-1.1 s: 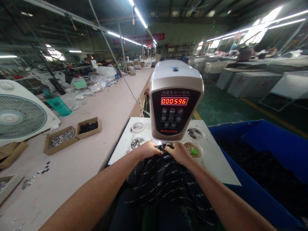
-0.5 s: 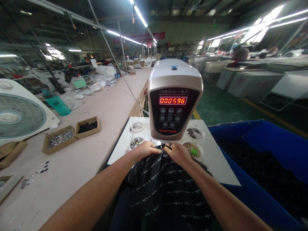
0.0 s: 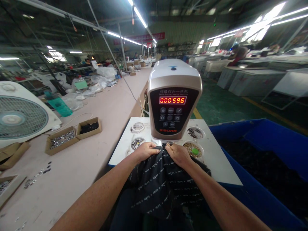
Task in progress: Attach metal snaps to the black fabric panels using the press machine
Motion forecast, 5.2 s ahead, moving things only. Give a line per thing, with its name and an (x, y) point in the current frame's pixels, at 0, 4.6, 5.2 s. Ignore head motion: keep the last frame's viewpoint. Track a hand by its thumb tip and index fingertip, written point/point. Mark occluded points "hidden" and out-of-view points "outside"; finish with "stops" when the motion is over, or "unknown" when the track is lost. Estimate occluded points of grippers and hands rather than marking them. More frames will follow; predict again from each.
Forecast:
left hand: (161, 152)/(158, 150) outside outside
right hand: (166, 146)/(167, 151) outside outside

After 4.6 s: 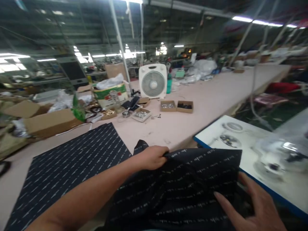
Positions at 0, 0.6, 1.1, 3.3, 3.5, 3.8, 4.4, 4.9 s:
black printed fabric panel: (180, 189) (171, 200) (164, 199) hidden (167, 171) (170, 191) (180, 221) (179, 225)
small metal snap: hidden hidden hidden (161, 115) (168, 126) (182, 178) (188, 210) (187, 212)
left hand: (164, 157)/(166, 158) (170, 178)/(172, 175) (174, 178)/(172, 178) unknown
right hand: (223, 189)/(238, 169) (183, 180)/(184, 184) (182, 173)/(181, 177) (163, 115)/(162, 117) (169, 126)/(169, 127) (183, 180)/(183, 178) (193, 216)/(188, 205) (191, 217)/(187, 202)

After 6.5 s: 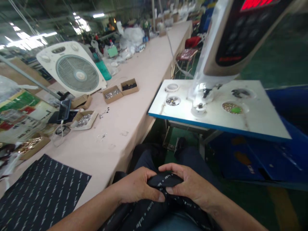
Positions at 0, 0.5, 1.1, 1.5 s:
black printed fabric panel: (159, 205) (187, 162) (197, 130) (200, 129)
left hand: (164, 201)/(161, 194) (196, 144)/(193, 141) (204, 105)/(202, 106) (204, 104)/(203, 104)
right hand: (168, 190)/(159, 170) (200, 139)/(194, 128) (208, 102)/(206, 98) (208, 100)/(206, 99)

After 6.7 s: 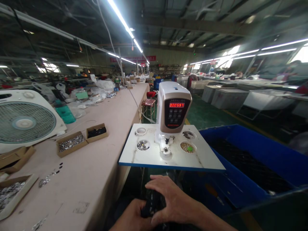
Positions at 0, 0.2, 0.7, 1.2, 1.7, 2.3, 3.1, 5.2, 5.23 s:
black printed fabric panel: (155, 202) (159, 216) (166, 196) (166, 171) (167, 172) (167, 171) (166, 172) hidden hidden
right hand: (155, 217)/(148, 186) (161, 208)/(160, 200) (171, 171)/(171, 173) (167, 147)/(167, 149) (166, 145)/(166, 148) (166, 145)/(166, 148) (169, 144)/(169, 146) unknown

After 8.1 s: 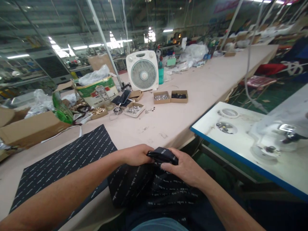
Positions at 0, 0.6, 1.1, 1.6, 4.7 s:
black printed fabric panel: (156, 186) (154, 184) (150, 171) (160, 177) (176, 195)
left hand: (152, 162)/(159, 164) (162, 156)/(164, 157) (146, 153)/(152, 154) (160, 155)/(164, 157) (172, 191)/(174, 189)
right hand: (164, 162)/(161, 156) (169, 152)/(166, 154) (169, 156)/(169, 160) (166, 154)/(164, 155) (183, 188)/(185, 178)

